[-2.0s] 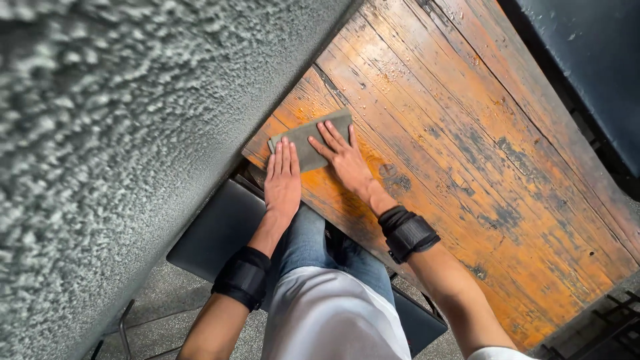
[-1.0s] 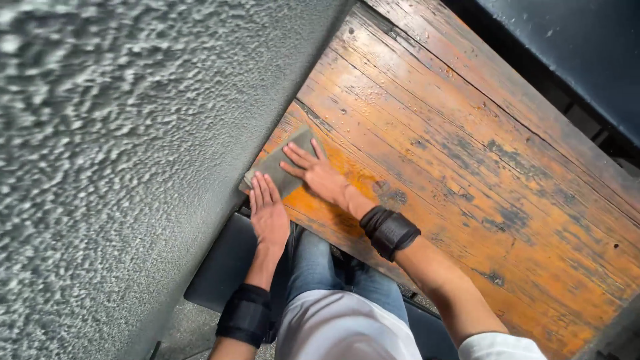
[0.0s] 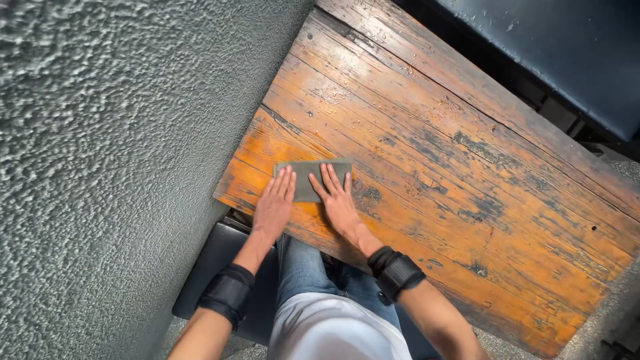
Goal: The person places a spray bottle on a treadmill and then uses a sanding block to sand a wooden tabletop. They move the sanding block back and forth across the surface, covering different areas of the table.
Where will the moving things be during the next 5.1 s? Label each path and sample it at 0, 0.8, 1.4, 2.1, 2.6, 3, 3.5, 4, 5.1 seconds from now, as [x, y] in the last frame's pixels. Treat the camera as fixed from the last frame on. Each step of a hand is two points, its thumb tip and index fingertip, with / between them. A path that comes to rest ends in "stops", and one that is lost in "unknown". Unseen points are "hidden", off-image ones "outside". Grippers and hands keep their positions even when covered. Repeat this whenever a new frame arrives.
folded gray-green cloth pad: [312, 181] [370, 174] [413, 191] [413, 181] [372, 154] [370, 128] [344, 134] [319, 102] [304, 110]
left hand: [283, 197]/[291, 171] [340, 181]/[357, 160] [378, 194]/[401, 175] [375, 180]/[400, 162] [336, 161]/[354, 138] [335, 135]/[352, 109] [314, 147]/[322, 121] [289, 114]/[293, 85] [280, 132]/[278, 100]
right hand: [329, 197]/[311, 174] [385, 199]/[376, 168] [423, 217]/[419, 185] [418, 206]/[418, 174] [388, 180]/[375, 147] [380, 153]/[373, 120] [360, 159]/[349, 127] [331, 126]/[320, 96] [317, 130]/[306, 103]

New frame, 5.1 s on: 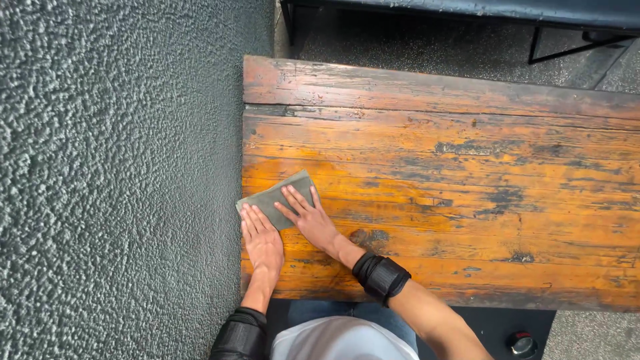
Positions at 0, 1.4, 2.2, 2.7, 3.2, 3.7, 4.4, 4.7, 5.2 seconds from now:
folded gray-green cloth pad: [278, 204] [334, 134] [400, 151] [421, 151] [472, 166] [531, 141] [560, 152] [551, 179] [562, 184]
left hand: [267, 231]/[252, 206] [313, 157]/[313, 126] [386, 176]/[378, 148] [396, 169]/[398, 138] [443, 177]/[456, 150] [497, 156]/[516, 126] [528, 169]/[544, 138] [518, 185]/[541, 162] [531, 192]/[550, 169]
right hand: [297, 219]/[275, 202] [357, 155]/[336, 130] [431, 167]/[401, 147] [442, 171]/[422, 145] [488, 191]/[475, 161] [543, 167]/[536, 135] [574, 176]/[567, 146] [555, 207]/[554, 176] [570, 210]/[569, 180]

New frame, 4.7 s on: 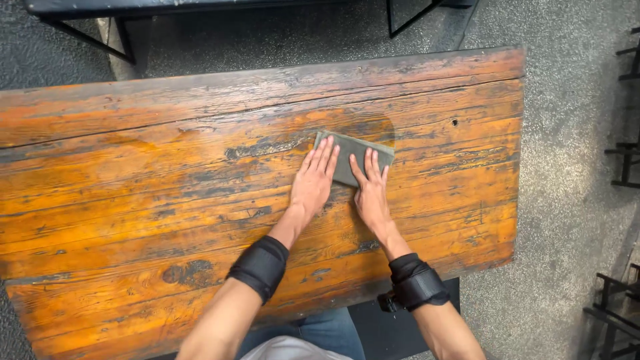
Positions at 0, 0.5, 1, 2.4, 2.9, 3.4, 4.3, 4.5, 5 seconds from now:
folded gray-green cloth pad: [351, 160] [366, 162] [338, 189] [305, 233] [346, 206] [294, 203] [16, 176] outside [14, 142]
left hand: [325, 173]/[335, 145] [342, 178]/[350, 150] [306, 186]/[328, 167] [270, 226]/[292, 209] [314, 210]/[334, 188] [262, 204]/[279, 182] [24, 208]/outside outside [34, 179]/outside
right hand: [365, 188]/[351, 156] [383, 186]/[367, 157] [335, 220]/[341, 182] [302, 262]/[304, 226] [353, 236]/[349, 202] [293, 233]/[293, 200] [67, 180]/[1, 173] [20, 153]/outside [64, 146]/[4, 140]

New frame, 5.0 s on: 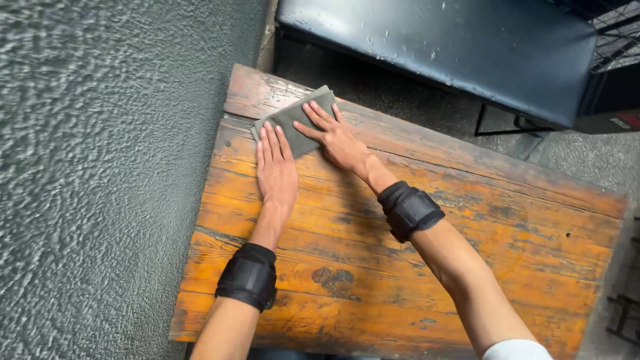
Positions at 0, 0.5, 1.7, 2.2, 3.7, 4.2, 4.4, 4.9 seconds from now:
folded gray-green cloth pad: [296, 125] [280, 112] [398, 162] [430, 172] [389, 191] [372, 136] [401, 144] [496, 170]
left hand: [285, 156]/[275, 126] [264, 151]/[259, 111] [370, 179]/[388, 149] [404, 189]/[423, 161] [353, 183]/[380, 170] [355, 165]/[354, 137] [386, 174]/[387, 145] [488, 199]/[488, 173]
right hand: [325, 141]/[294, 121] [309, 130]/[280, 109] [416, 186]/[405, 156] [441, 195]/[439, 166] [381, 221]/[386, 191] [390, 154]/[375, 136] [416, 160]/[401, 145] [507, 188]/[497, 172]

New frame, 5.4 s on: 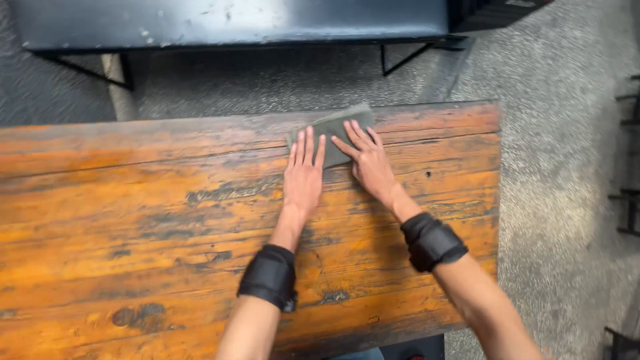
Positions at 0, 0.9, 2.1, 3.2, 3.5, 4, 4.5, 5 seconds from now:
folded gray-green cloth pad: [332, 138] [357, 152] [449, 118] [81, 140] outside outside [11, 134] outside
left hand: [309, 170]/[314, 134] [335, 176]/[346, 143] [419, 139]/[438, 108] [69, 167]/[71, 134] outside outside [6, 133]/[14, 116] outside
right hand: [352, 164]/[327, 142] [383, 175]/[362, 146] [468, 146]/[457, 113] [115, 161]/[66, 136] [20, 144]/outside outside outside outside

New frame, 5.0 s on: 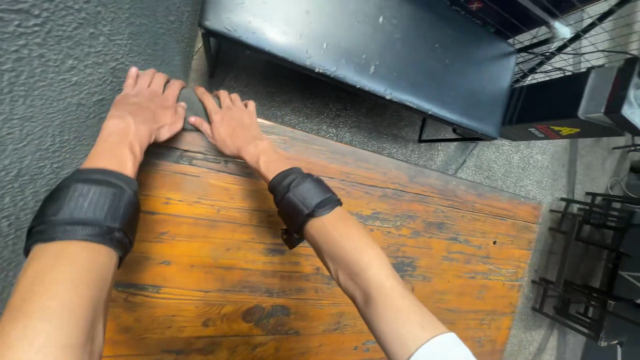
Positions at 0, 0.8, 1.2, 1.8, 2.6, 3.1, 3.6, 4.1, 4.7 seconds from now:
folded gray-green cloth pad: [192, 107] [311, 134] [396, 157] [369, 150] [381, 153] [455, 176] [486, 187] [468, 182] [446, 173]
left hand: [182, 105]/[179, 82] [305, 135]/[297, 113] [388, 155]/[378, 133] [362, 151]/[360, 129] [373, 157]/[368, 133] [447, 178]/[442, 157] [478, 186]/[473, 165] [469, 182]/[463, 162] [440, 177]/[437, 155]
right hand: [190, 121]/[197, 85] [319, 148]/[323, 120] [402, 171]/[409, 143] [367, 167]/[381, 133] [383, 171]/[391, 141] [462, 190]/[469, 166] [491, 199]/[498, 175] [470, 190]/[477, 168] [447, 188]/[460, 162]

